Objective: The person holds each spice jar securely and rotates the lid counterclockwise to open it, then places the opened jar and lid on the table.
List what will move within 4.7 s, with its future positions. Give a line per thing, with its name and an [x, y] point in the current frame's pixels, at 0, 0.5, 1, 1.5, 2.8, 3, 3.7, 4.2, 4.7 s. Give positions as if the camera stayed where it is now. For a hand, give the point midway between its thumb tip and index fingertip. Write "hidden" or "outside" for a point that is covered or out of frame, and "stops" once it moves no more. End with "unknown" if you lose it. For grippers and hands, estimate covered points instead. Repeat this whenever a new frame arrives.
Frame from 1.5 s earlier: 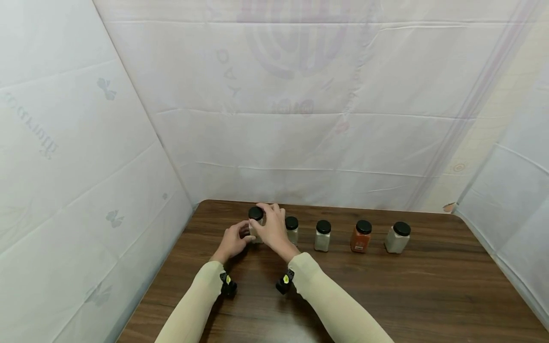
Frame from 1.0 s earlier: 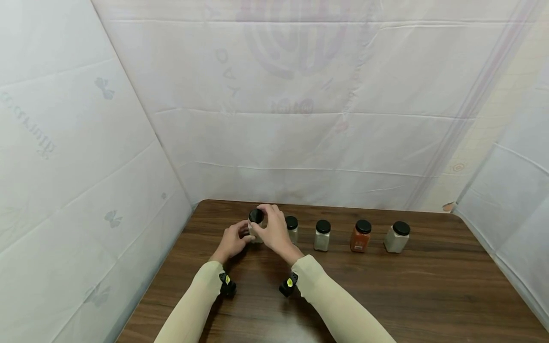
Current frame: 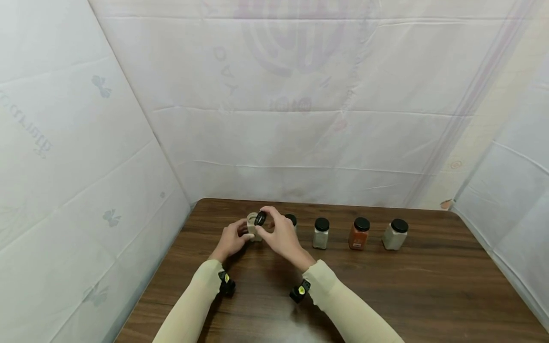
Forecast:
black spice jar lid: [261, 219] [261, 225] [262, 230] [261, 236] [252, 257] [251, 259] stops
right hand: [251, 219] [252, 226] [254, 231] [253, 237] [244, 258] [243, 260] stops

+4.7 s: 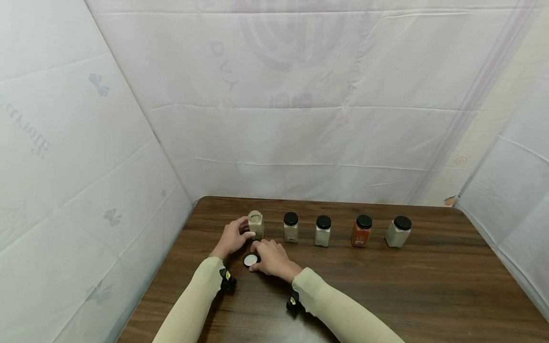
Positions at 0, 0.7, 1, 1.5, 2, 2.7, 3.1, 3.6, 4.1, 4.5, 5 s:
left hand: [248, 226] [247, 226] [246, 226] [246, 225] [246, 223] [244, 220] [244, 222] [247, 222] [260, 223] [267, 225] [275, 227]
right hand: [243, 262] [246, 252] [248, 247] [252, 245] [259, 243] [275, 240] [286, 234] [291, 230] [293, 224] stops

